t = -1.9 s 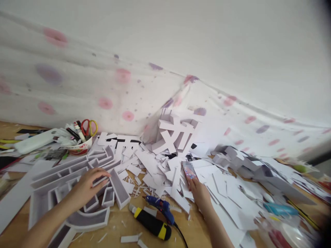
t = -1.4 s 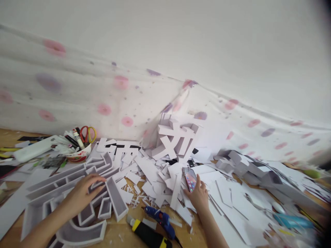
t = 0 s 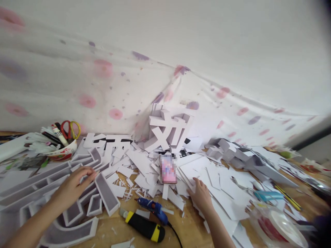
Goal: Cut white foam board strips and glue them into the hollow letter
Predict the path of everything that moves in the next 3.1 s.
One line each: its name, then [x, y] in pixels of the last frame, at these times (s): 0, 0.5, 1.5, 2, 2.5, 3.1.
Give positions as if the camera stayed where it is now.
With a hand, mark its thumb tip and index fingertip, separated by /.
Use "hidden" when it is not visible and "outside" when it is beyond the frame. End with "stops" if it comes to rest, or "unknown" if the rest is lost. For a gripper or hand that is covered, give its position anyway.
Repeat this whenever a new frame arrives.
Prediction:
large white foam board sheet: [212, 185] [215, 184] [226, 190] [208, 189] [199, 155] [204, 148]
left hand: [97, 174]/[94, 176] [99, 174]/[97, 173] [160, 178]/[157, 172] [182, 168]/[183, 171] [147, 140]/[146, 139] [169, 160]/[166, 151]
right hand: [190, 187]/[192, 178] [199, 184]/[197, 177] [198, 172]/[195, 161] [189, 203]/[187, 187] [219, 190]/[215, 197] [209, 177]/[208, 173]

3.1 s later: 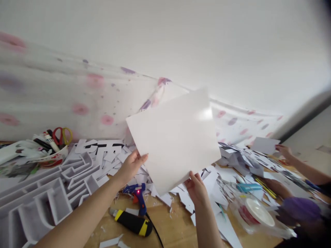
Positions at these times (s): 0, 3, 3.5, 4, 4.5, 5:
large white foam board sheet: [175, 141] [176, 184] [176, 185] [178, 185] [184, 183] [184, 183]
right hand: [190, 171]/[190, 168] [164, 179]/[164, 184] [166, 180]/[170, 181] [160, 180]/[162, 188] [168, 194]/[166, 182] [95, 202]/[94, 203]

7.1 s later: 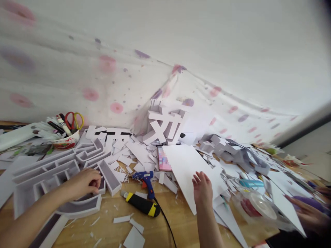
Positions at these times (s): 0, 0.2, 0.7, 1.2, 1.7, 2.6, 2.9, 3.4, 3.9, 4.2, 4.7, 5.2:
left hand: [99, 187]/[97, 189] [102, 178]/[103, 178] [105, 177]/[107, 177] [99, 179]/[98, 165] [95, 181]/[95, 163] [112, 173]/[111, 158] [114, 172]/[114, 159] [112, 172]/[114, 163] stops
right hand: [203, 172]/[203, 174] [252, 185]/[244, 182] [279, 190]/[277, 191] [204, 171]/[204, 172] [186, 166]/[188, 166] [172, 165]/[175, 164] [188, 164]/[189, 164] [259, 167]/[249, 166] [229, 167]/[221, 167] [222, 170]/[215, 171] [255, 180]/[243, 175] unknown

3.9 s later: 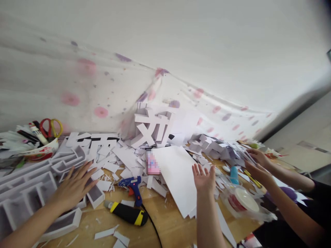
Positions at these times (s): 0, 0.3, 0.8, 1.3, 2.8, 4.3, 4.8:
bunch of white foam offcuts: hidden hidden [238, 181] hidden [124, 168] hidden outside
left hand: [94, 180]/[97, 170] [94, 180]/[97, 168] [95, 181]/[98, 171] [95, 181]/[98, 171] [123, 162]/[118, 155] unknown
right hand: [212, 165]/[206, 166] [207, 169]/[202, 170] [236, 176]/[226, 172] unknown

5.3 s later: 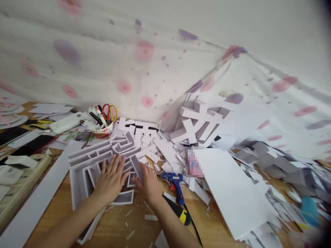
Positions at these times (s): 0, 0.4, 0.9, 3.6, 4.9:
hollow foam letter: [103, 176] [103, 176] [105, 169] hidden hidden
black and yellow utility knife: [177, 210] [177, 210] [177, 210] [177, 210] [205, 213]
left hand: [128, 172]/[125, 158] [128, 171]/[125, 157] [142, 169]/[142, 156] unknown
right hand: [134, 178]/[139, 163] [137, 177]/[141, 162] [152, 173]/[150, 166] [175, 178]/[175, 169] [203, 215]/[202, 209]

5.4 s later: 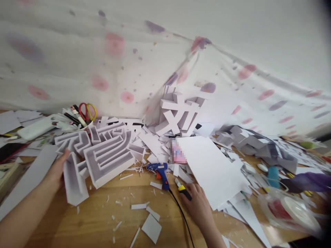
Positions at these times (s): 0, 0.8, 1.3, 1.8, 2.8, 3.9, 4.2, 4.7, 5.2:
hollow foam letter: hidden [109, 159] [108, 166] stops
black and yellow utility knife: [185, 193] [192, 210] [192, 210] [192, 210] [192, 210] [192, 210] [192, 210] [188, 199] [193, 204]
small square foam piece: [152, 228] [136, 197] [108, 206] [107, 208] [107, 207] [121, 200] [132, 206] [137, 209] [134, 207]
right hand: [183, 194]/[183, 189] [140, 199]/[135, 198] [118, 208]/[113, 206] [119, 217]/[114, 213] [114, 211]/[111, 212] [124, 206]/[125, 213] [133, 215]/[135, 219] [187, 199]/[190, 191] [191, 206]/[188, 198]

